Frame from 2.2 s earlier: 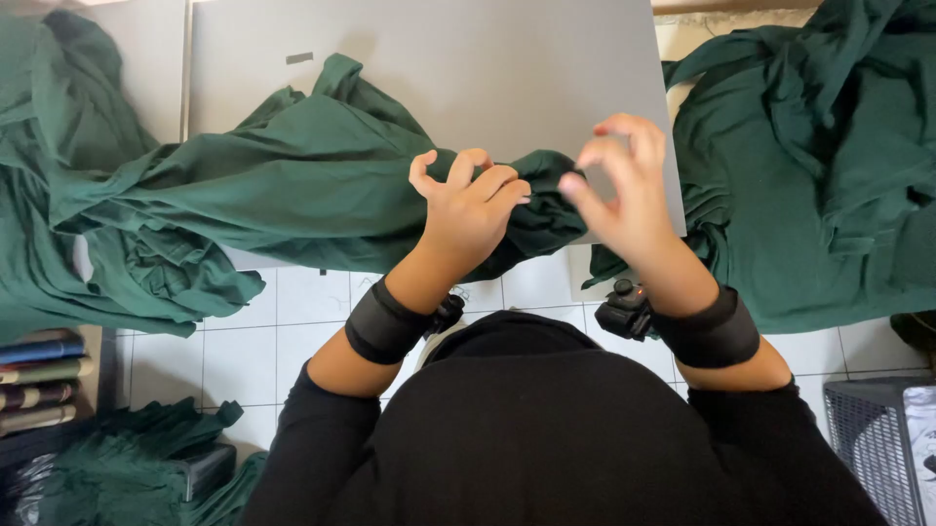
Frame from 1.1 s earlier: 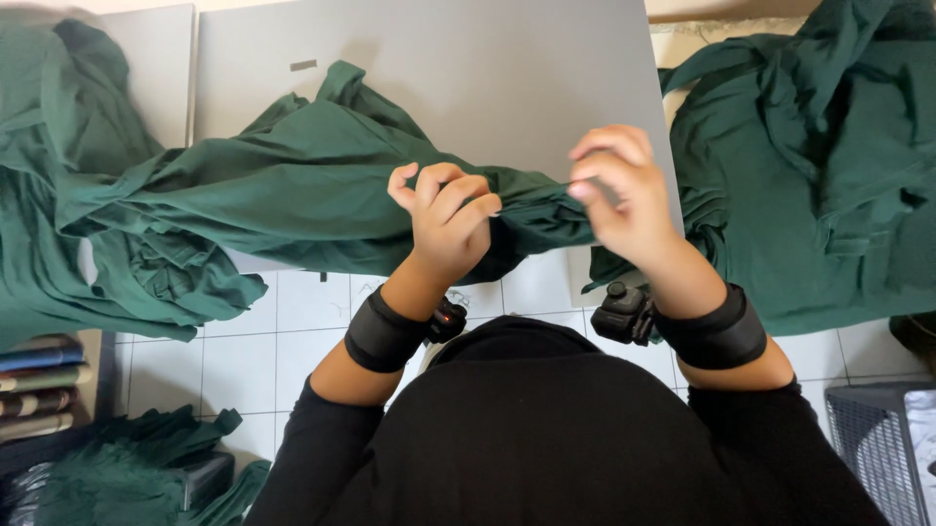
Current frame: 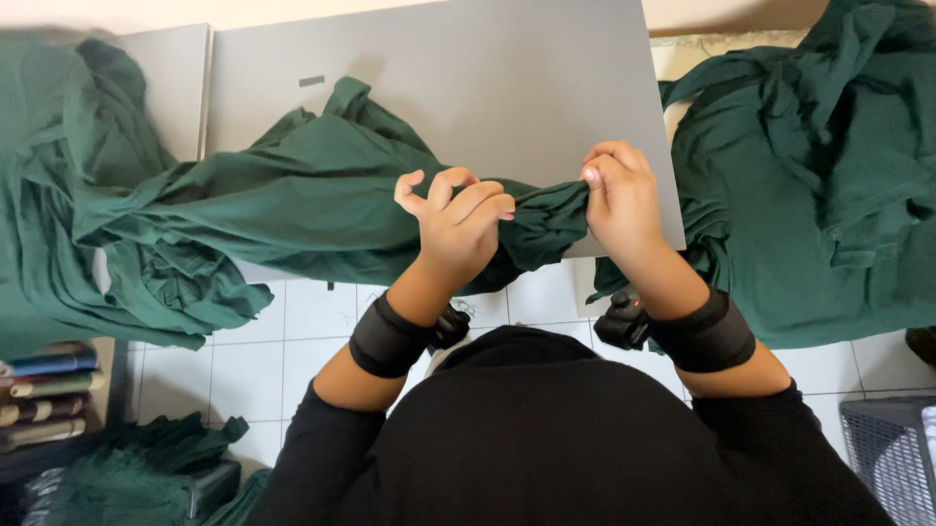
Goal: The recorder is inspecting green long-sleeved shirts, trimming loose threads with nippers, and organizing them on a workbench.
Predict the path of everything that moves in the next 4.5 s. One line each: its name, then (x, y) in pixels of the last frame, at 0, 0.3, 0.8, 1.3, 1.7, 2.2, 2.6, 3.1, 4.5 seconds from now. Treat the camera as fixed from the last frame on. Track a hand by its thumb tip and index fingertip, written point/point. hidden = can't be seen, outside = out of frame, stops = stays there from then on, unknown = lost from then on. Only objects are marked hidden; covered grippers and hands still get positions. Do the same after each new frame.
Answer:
left hand: (489, 198)/(503, 211) (488, 195)/(501, 207) (463, 192)/(476, 197) (460, 183)/(470, 185) (525, 206)/(525, 211) (495, 196)/(491, 196) (455, 192)/(453, 189) (479, 217)/(511, 211) (534, 200)/(531, 195)
right hand: (589, 171)/(590, 179) (542, 224)/(557, 212) (628, 186)/(624, 222) (581, 178)/(583, 177) (570, 182)/(578, 183) (544, 222)/(557, 203) (597, 182)/(602, 184) (596, 166)/(598, 177) (675, 153)/(667, 179)

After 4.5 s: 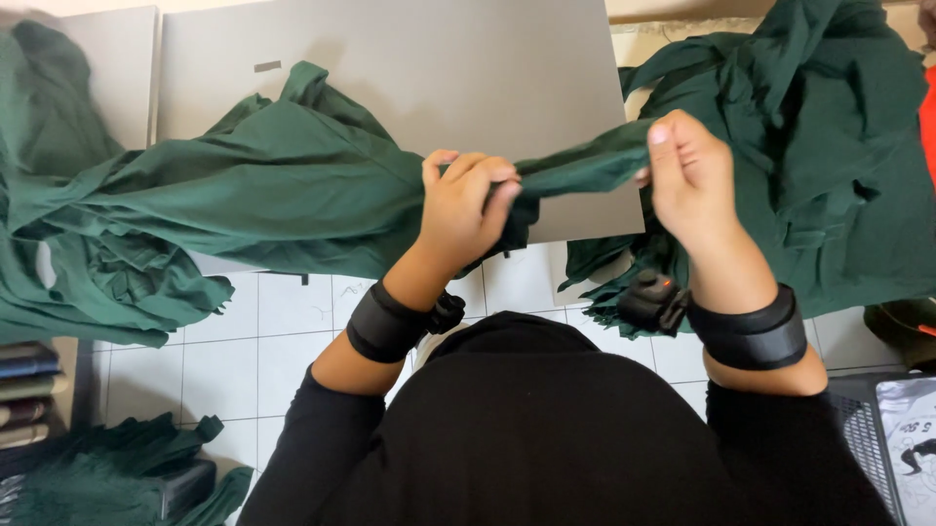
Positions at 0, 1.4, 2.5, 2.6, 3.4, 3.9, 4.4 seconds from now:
green long-sleeved shirt: (314, 187) (331, 201) (283, 101) (303, 96) (426, 174) (449, 167) (466, 252)
left hand: (513, 182)/(509, 178) (361, 265)/(346, 244) (140, 167)/(131, 161) (55, 155)/(58, 154) (360, 251)/(373, 232) (412, 285)/(418, 272) (559, 211)/(590, 224)
right hand: (653, 130)/(646, 157) (481, 206)/(486, 160) unknown

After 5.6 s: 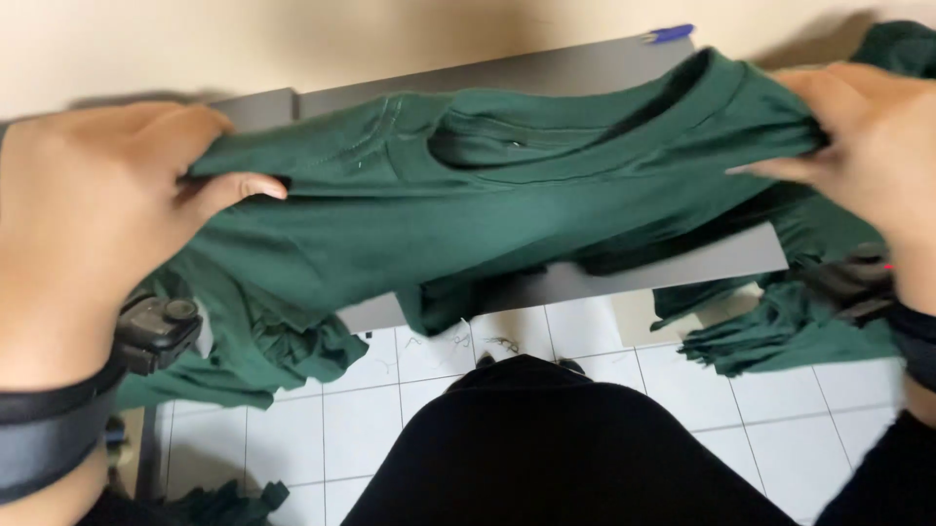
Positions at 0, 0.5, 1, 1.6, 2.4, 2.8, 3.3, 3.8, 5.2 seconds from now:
green long-sleeved shirt: (497, 212) (434, 208) (450, 146) (484, 167) (477, 141) (495, 149) (503, 156) (523, 175) (519, 188)
left hand: (264, 191)/(216, 132) outside unknown

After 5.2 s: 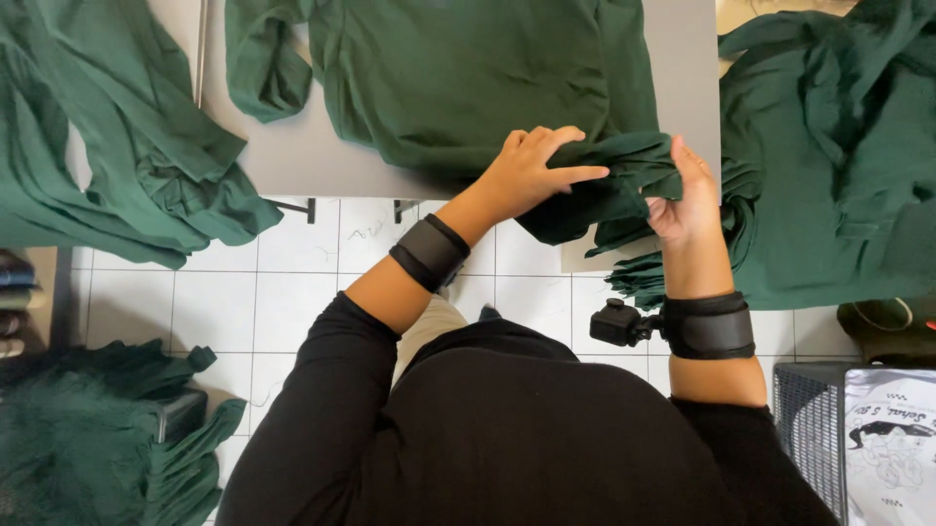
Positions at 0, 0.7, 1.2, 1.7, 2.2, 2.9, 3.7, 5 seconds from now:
green long-sleeved shirt: (468, 80) (478, 80) (481, 82) (496, 83) (488, 80) (486, 70) (485, 75) (464, 44)
left hand: (565, 182)/(602, 171) (506, 175)/(502, 188) (505, 237)/(503, 228) (543, 223)/(540, 195) (537, 209)/(542, 210) (570, 203)/(563, 182) (489, 261)/(488, 261) (552, 134)/(556, 134)
right hand: (682, 137)/(652, 147) (678, 153)/(651, 159) (667, 148)/(639, 153) (667, 148)/(644, 154) (662, 150)/(638, 159) (660, 150)/(639, 156) (663, 161)/(643, 166) (650, 119)/(633, 126)

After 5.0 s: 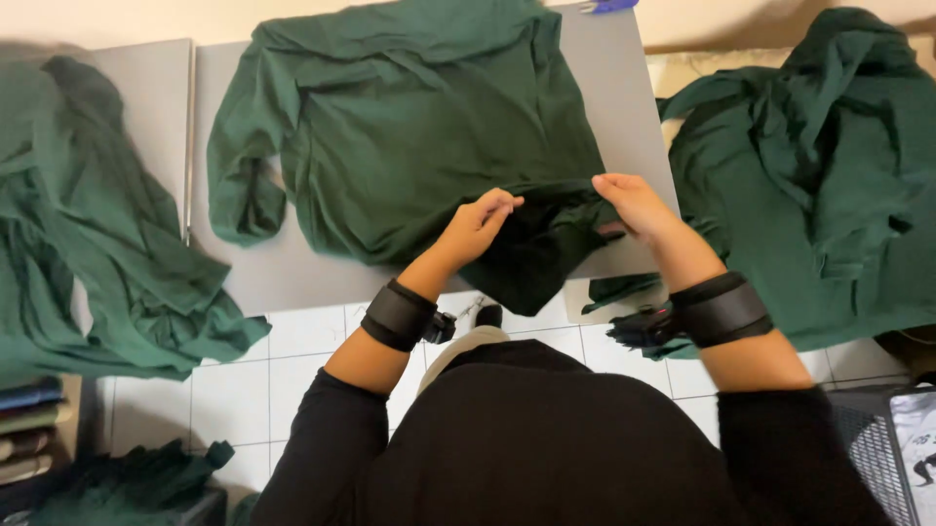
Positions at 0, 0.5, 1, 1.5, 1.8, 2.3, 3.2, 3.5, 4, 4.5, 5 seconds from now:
green long-sleeved shirt: (424, 139) (421, 114) (432, 94) (440, 106) (433, 146) (426, 148) (427, 154) (425, 153) (418, 161) stops
blue thread nippers: (611, 6) (611, 6) outside (633, 130) (603, 235) (556, 295) (563, 300) (555, 266) (523, 241) (575, 223) (563, 219)
left hand: (507, 206)/(512, 205) (507, 189)/(514, 193) (514, 197)/(521, 200) (497, 218)/(497, 216) (509, 236)/(516, 218) (511, 238)/(511, 238) (506, 240)/(506, 240) (497, 242)/(495, 242) (503, 238)/(498, 241) (507, 293)/(501, 299) (471, 334)/(471, 328)
right hand: (599, 177)/(588, 184) (628, 59)/(638, 42) (620, 5)/outside (644, 142)/(638, 112) (622, 246)/(618, 227) (575, 313)/(567, 300) (581, 315)/(576, 314) (557, 293)/(561, 268) (531, 259)/(541, 242) (561, 243)/(581, 234) (555, 231)/(556, 223)

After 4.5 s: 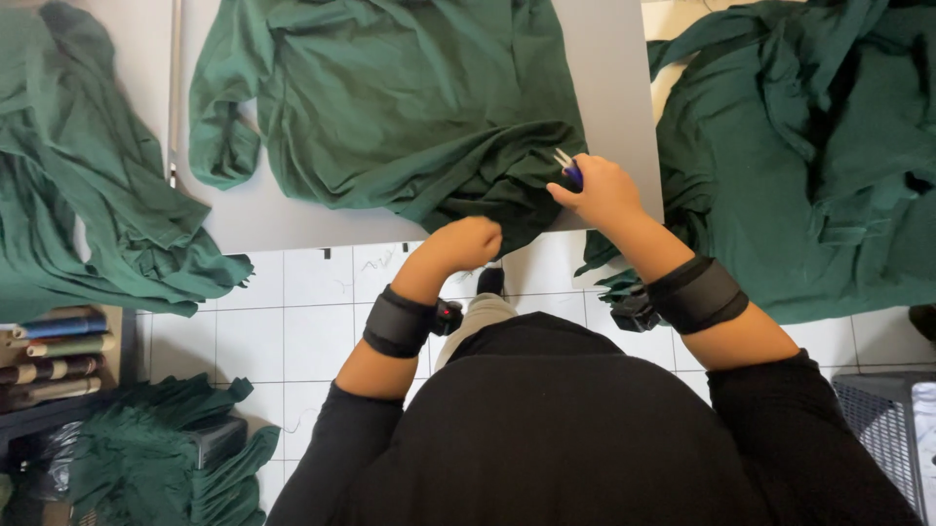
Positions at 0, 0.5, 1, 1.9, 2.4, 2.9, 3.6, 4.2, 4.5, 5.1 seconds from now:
green long-sleeved shirt: (409, 95) (409, 99) (401, 115) (408, 109) (407, 108) (407, 111) (464, 36) (464, 36) (464, 36) (437, 97)
blue thread nippers: (570, 169) (560, 166) (563, 170) (561, 178) (522, 191) (529, 195) (643, 102) outside outside outside
left hand: (496, 237)/(491, 244) (461, 280)/(463, 274) (516, 214)/(522, 185) (499, 182)/(501, 181) (502, 179)/(502, 178) (501, 179)/(502, 178) (474, 260)/(468, 255) (411, 290)/(423, 286) (448, 238)/(446, 222) (452, 217)/(445, 201)
right hand: (551, 186)/(573, 177) (547, 175)/(549, 168) (549, 176)/(552, 185) (549, 186)/(552, 175) (524, 204)/(523, 177) (526, 204)/(528, 183) (639, 114)/(642, 101) outside (629, 32)/(641, 1) (609, 195)/(625, 162)

